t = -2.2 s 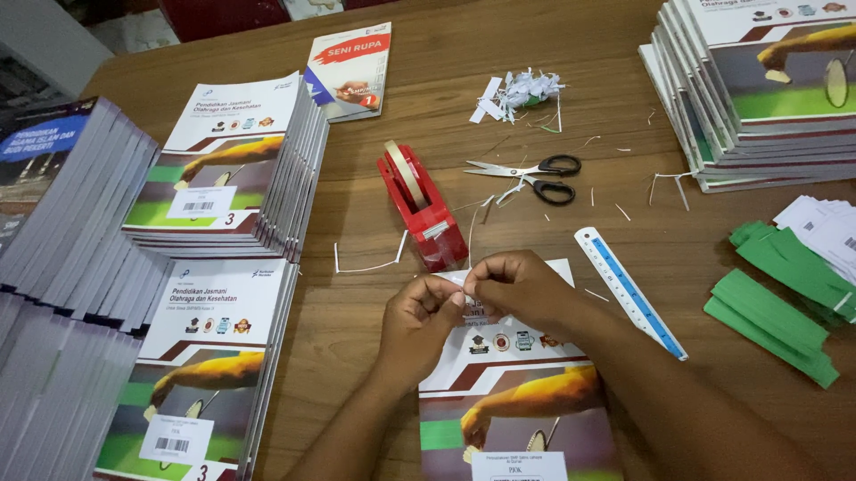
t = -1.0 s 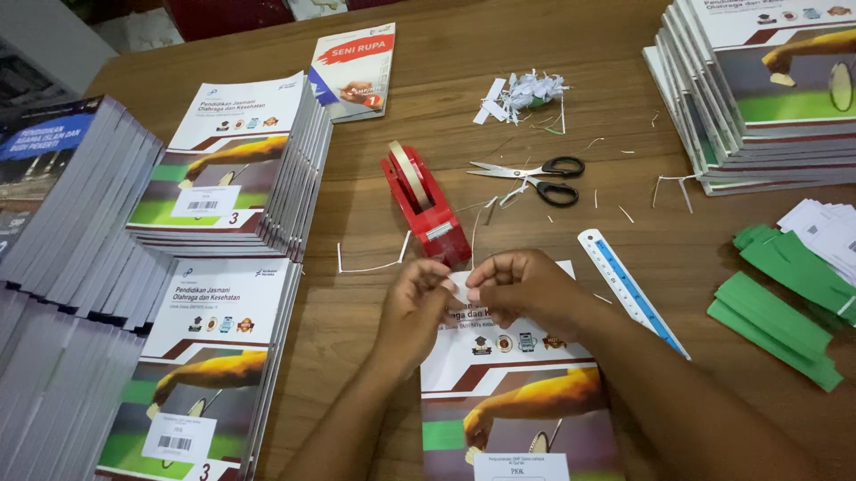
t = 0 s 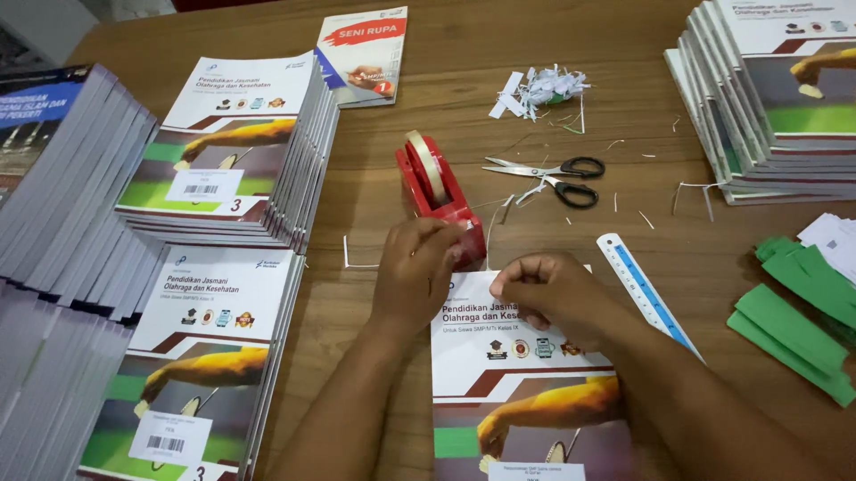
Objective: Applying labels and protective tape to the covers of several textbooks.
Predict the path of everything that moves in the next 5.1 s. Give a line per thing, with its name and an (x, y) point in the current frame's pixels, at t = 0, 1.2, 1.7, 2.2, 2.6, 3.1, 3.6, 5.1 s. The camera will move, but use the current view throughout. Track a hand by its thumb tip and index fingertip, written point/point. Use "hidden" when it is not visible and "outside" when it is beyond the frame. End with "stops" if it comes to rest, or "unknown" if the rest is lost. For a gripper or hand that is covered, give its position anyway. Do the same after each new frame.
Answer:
red tape dispenser: (439, 200) (431, 201) (447, 226) stops
strip of clear tape: (481, 287) (504, 277) (492, 331) outside outside outside outside outside
left hand: (459, 248)/(463, 233) (492, 238)/(489, 237) (450, 334)/(458, 332) outside outside outside outside/(509, 478) outside/(504, 477)
right hand: (504, 296)/(501, 292) (511, 302)/(507, 281) (521, 345)/(520, 334) outside outside outside outside outside

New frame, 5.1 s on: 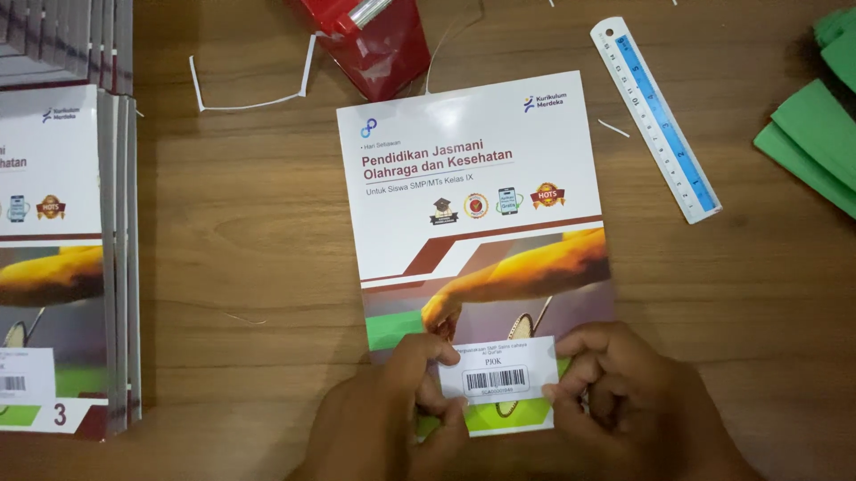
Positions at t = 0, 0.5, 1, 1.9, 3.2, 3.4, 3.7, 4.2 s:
textbook with badminton cover: (481, 254) (481, 254) (481, 254) (481, 254) (519, 252) (536, 254) (537, 291) (493, 339)
left hand: (455, 419)/(450, 365) (455, 418)/(444, 360) (457, 456)/(439, 418) outside/(457, 429) unknown
right hand: (558, 415)/(564, 361) (561, 408)/(566, 367) (585, 473)/(606, 429) outside/(570, 412) (666, 369)/(730, 308) (650, 377)/(770, 290) (610, 382)/(713, 288) (637, 371)/(700, 274)

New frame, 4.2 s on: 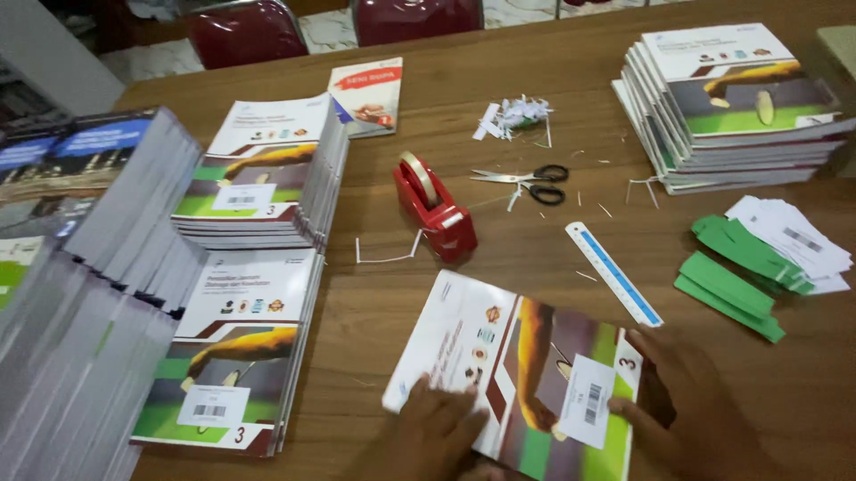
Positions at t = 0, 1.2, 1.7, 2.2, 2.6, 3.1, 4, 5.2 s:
red tape dispenser: (435, 210) (421, 198) (425, 198) (423, 196) (421, 194) (423, 194) (428, 196) (429, 204)
strip of clear tape: hidden hidden hidden hidden hidden hidden (459, 224) (544, 360)
left hand: (482, 463)/(478, 416) (414, 214)/(400, 193) (442, 233)/(424, 203) (440, 226)/(428, 198) (442, 227)/(446, 212) (440, 226)/(447, 213) (440, 224)/(443, 212) (547, 384)/(523, 340)
right hand: (616, 411)/(630, 334) (569, 350)/(567, 315) (453, 198)/(447, 178) (449, 201)/(452, 168) (449, 222)/(456, 194) (461, 216)/(456, 191) (467, 246)/(464, 204) (655, 354)/(585, 317)

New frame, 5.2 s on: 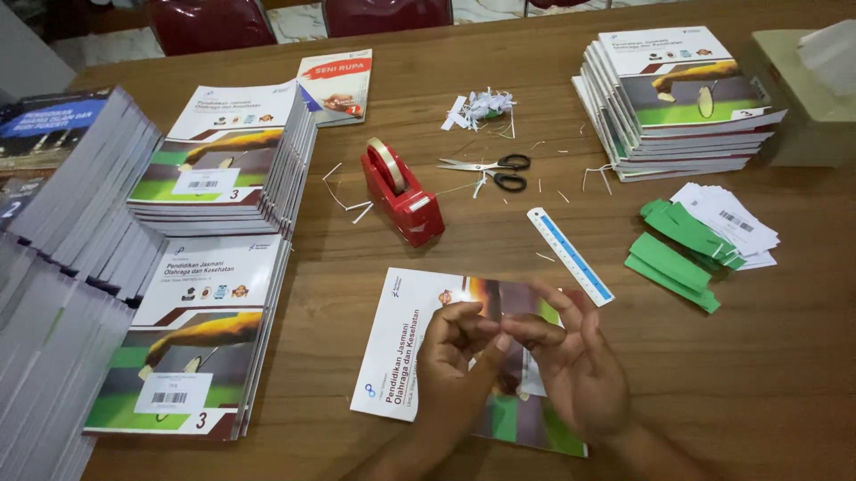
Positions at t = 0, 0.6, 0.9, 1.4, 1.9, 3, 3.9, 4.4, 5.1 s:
textbook with badminton cover: (471, 358) (471, 358) (471, 358) (466, 361) (452, 413) (453, 404) stops
strip of clear tape: (500, 325) (510, 335) (511, 348) (553, 294) (519, 312) (514, 310) (525, 301) (528, 303) hidden
left hand: (502, 347)/(481, 307) (492, 373)/(494, 325) (494, 377)/(498, 334) (473, 373)/(454, 313) (454, 357)/(451, 306) (484, 320)/(498, 254) (496, 323)/(496, 245) (505, 325)/(500, 244) (489, 277)/(486, 251)
right hand: (596, 312)/(537, 284) (536, 355)/(525, 313) (518, 376)/(503, 334) (564, 314)/(554, 276) (531, 331)/(517, 302) (526, 336)/(510, 292) (531, 322)/(522, 290) (537, 318)/(527, 294) (537, 300)/(527, 289)

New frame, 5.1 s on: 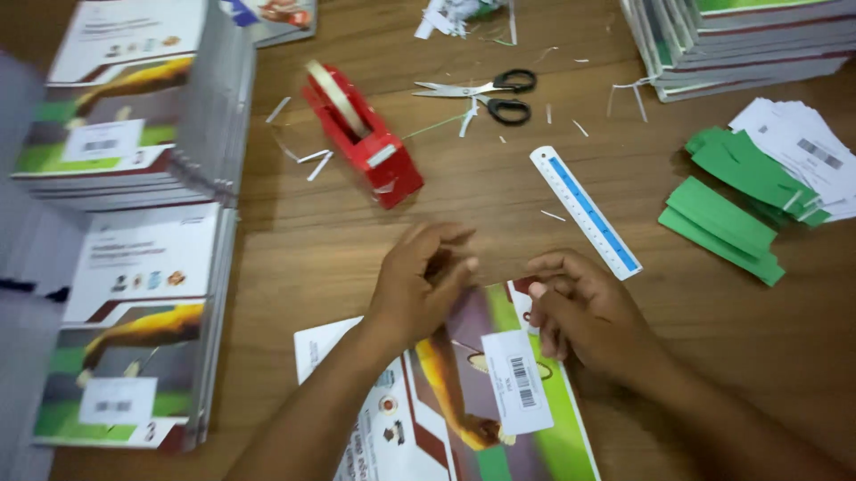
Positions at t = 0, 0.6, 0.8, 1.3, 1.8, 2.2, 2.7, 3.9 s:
textbook with badminton cover: (441, 398) (434, 392) (408, 355) (391, 341) stops
red tape dispenser: (361, 136) (361, 136) (361, 136) (361, 136) (366, 143) (354, 141) (353, 137) (336, 138)
left hand: (477, 268)/(473, 231) (449, 453)/(421, 368) (422, 417)/(385, 328) (379, 268)/(347, 221) (364, 189)/(341, 152) (353, 186)/(337, 147) (363, 184)/(364, 157) (341, 177)/(328, 152)
right hand: (541, 292)/(528, 272) (530, 332)/(525, 311) (530, 340)/(520, 322) (455, 244)/(463, 210) (365, 148)/(367, 107) (384, 167)/(398, 125) (391, 167)/(399, 127) (419, 187)/(421, 145)

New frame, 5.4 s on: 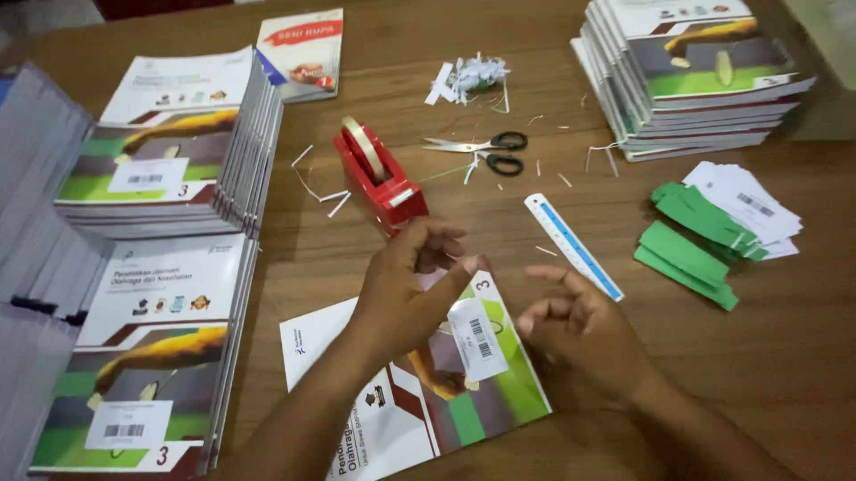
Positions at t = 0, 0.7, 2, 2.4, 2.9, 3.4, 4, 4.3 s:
textbook with badminton cover: (415, 367) (410, 354) (406, 349) (406, 349) (406, 349) (406, 349) (412, 349) (415, 356)
strip of clear tape: (523, 299) (503, 338) (501, 339) (501, 341) (499, 339) hidden hidden hidden
left hand: (473, 268)/(462, 237) (468, 356)/(488, 305) (460, 356)/(486, 302) (460, 356)/(488, 305) (466, 359)/(490, 304) (466, 368)/(489, 304) (492, 361)/(494, 303) (510, 378)/(496, 307)
right hand: (525, 331)/(527, 271) (507, 368)/(507, 316) (506, 370)/(506, 316) (506, 374)/(502, 318) (504, 371)/(502, 315) (520, 355)/(517, 309) (535, 380)/(528, 350) (538, 381)/(529, 355)

